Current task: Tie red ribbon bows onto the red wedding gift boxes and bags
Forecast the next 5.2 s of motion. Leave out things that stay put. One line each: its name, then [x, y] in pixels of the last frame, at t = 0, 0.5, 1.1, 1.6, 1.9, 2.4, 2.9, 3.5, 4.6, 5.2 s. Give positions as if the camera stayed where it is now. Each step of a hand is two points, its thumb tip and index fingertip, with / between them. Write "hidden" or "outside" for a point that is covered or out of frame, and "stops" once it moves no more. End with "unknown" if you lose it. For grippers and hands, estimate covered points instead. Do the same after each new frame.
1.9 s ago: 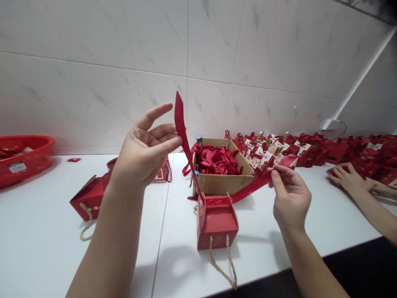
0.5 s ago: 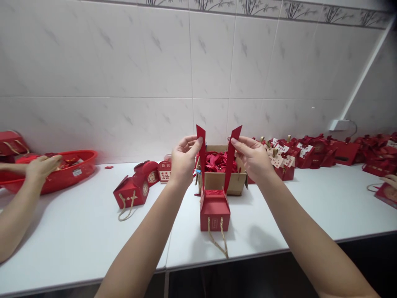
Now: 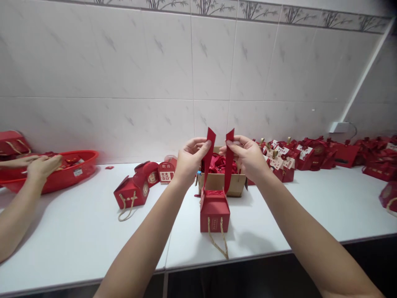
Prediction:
red satin ribbon: [215, 190] [218, 163] [216, 167] [218, 166] [218, 163] [214, 182] [214, 193] [215, 198] [223, 198] [224, 197]
left hand: [213, 142]/[210, 143] [225, 146]/[218, 149] [214, 157]/[216, 160] [221, 158]/[215, 156] [211, 152]/[208, 151] [177, 177]/[171, 175] [174, 208]/[173, 201] [160, 200]/[159, 194] [212, 201]/[214, 199] [211, 201]/[216, 199]
right hand: [227, 140]/[226, 141] [218, 140]/[219, 150] [223, 161]/[217, 168] [221, 159]/[216, 164] [229, 151]/[220, 152] [242, 178]/[244, 187] [257, 202]/[260, 213] [278, 203]/[280, 213] [233, 204]/[228, 202] [228, 193]/[235, 202]

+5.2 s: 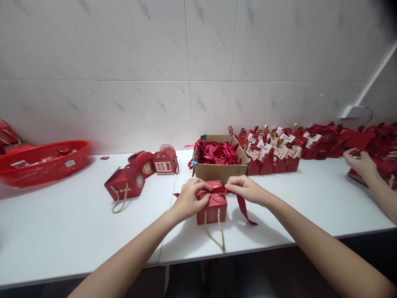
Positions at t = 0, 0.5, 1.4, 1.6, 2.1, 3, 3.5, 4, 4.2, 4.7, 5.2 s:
red satin ribbon: [221, 190] [218, 182] [215, 185] [214, 184] [215, 184] [215, 186] [211, 186] [215, 186] [213, 185] [211, 187] [212, 190]
left hand: [207, 195]/[212, 193] [208, 193]/[212, 191] [213, 178]/[216, 176] [209, 181]/[211, 175] [216, 173]/[215, 176] [206, 184]/[190, 195] [204, 181]/[205, 183] [211, 181]/[204, 182] [211, 187]/[205, 189] [215, 189]/[211, 190] [214, 189]/[209, 192]
right hand: [224, 187]/[233, 196] [224, 176]/[221, 176] [212, 184]/[211, 184] [213, 183]/[211, 183] [212, 183]/[210, 183] [216, 186]/[215, 189] [214, 188]/[209, 191] [211, 186]/[216, 197] [212, 185]/[214, 189] [215, 186]/[211, 184] [213, 193]/[211, 192]

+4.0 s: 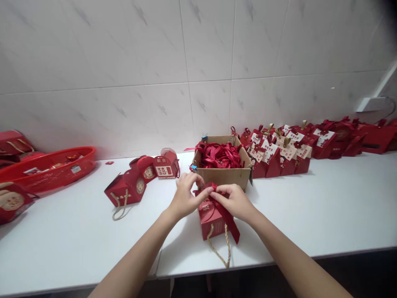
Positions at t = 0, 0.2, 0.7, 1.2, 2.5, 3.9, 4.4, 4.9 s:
red satin ribbon: [214, 192] [212, 191] [210, 193] [212, 197] [211, 195] [212, 198] [211, 201] [207, 202]
left hand: [210, 188]/[203, 188] [210, 194]/[204, 196] [214, 196]/[210, 197] [213, 196]/[209, 199] [207, 191]/[209, 190] [208, 198]/[212, 197] [206, 198]/[212, 197] [202, 197]/[207, 196]
right hand: [210, 192]/[216, 204] [211, 192]/[214, 196] [214, 193]/[210, 190] [212, 201]/[211, 199] [210, 194]/[208, 201] [223, 193]/[220, 196] [213, 195]/[218, 196] [224, 201]/[208, 198]

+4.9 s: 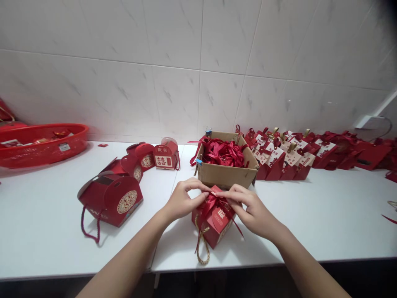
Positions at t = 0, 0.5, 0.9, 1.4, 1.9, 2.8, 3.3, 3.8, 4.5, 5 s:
red satin ribbon: [213, 199] [212, 201] [219, 197] [224, 199] [221, 202] [218, 199] [217, 200] [216, 198] [215, 202] [215, 204]
left hand: [207, 193]/[212, 192] [204, 191]/[208, 190] [217, 192]/[217, 193] [224, 199]/[221, 199] [224, 200]/[222, 201] [208, 195]/[213, 192] [211, 196]/[209, 200] [218, 191]/[208, 198] [217, 193]/[210, 199] [218, 197]/[211, 200]
right hand: [231, 200]/[214, 195] [236, 208]/[215, 207] [231, 199]/[221, 194] [229, 206]/[238, 199] [237, 229]/[239, 240] [234, 199]/[230, 196] [227, 204]/[235, 206] [217, 193]/[234, 201] [215, 201]/[234, 203] [215, 203]/[233, 204]

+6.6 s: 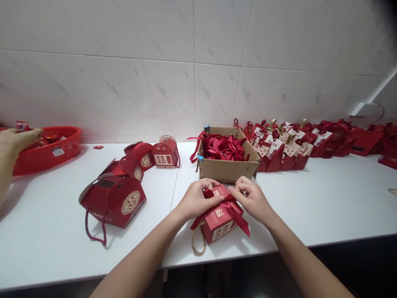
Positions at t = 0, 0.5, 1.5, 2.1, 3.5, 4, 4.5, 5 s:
small red gift box with gold rope handles: [219, 215] [219, 216] [219, 216] [222, 222] [219, 226] stops
red satin ribbon: [223, 200] [219, 199] [222, 200] [224, 204] [216, 208] [222, 208] stops
left hand: [225, 196]/[216, 199] [221, 187]/[218, 195] [224, 195]/[217, 193] [226, 197]/[207, 196] [211, 179]/[209, 192] [215, 181]/[214, 197] [218, 184]/[220, 194] [215, 179]/[216, 192]
right hand: [231, 188]/[242, 200] [229, 184]/[240, 196] [228, 191]/[241, 202] [233, 189]/[245, 204] [221, 209]/[226, 212] [241, 199]/[238, 195] [238, 198]/[244, 210] [255, 203]/[249, 201]

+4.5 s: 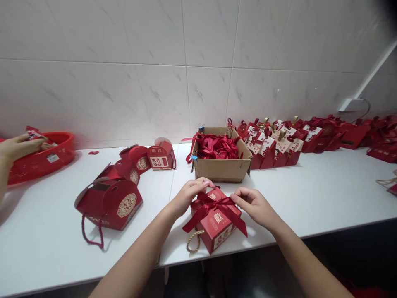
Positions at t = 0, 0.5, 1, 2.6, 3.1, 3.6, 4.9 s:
small red gift box with gold rope handles: [216, 220] [216, 221] [217, 220] [301, 165] stops
red satin ribbon: [216, 204] [216, 205] [216, 204] [301, 156] stops
large dark red gift box with red cord handles: [110, 201] [110, 201] [110, 201] [110, 201] [110, 201] hidden [204, 191]
left hand: [211, 182]/[214, 192] [208, 177]/[210, 190] [206, 174]/[211, 189] [215, 184]/[214, 189] [177, 196]/[153, 183] unknown
right hand: [231, 195]/[238, 207] [248, 200]/[243, 198] [216, 248]/[231, 213] [292, 172]/[316, 171] [291, 180]/[312, 179] [297, 190]/[309, 188] unknown

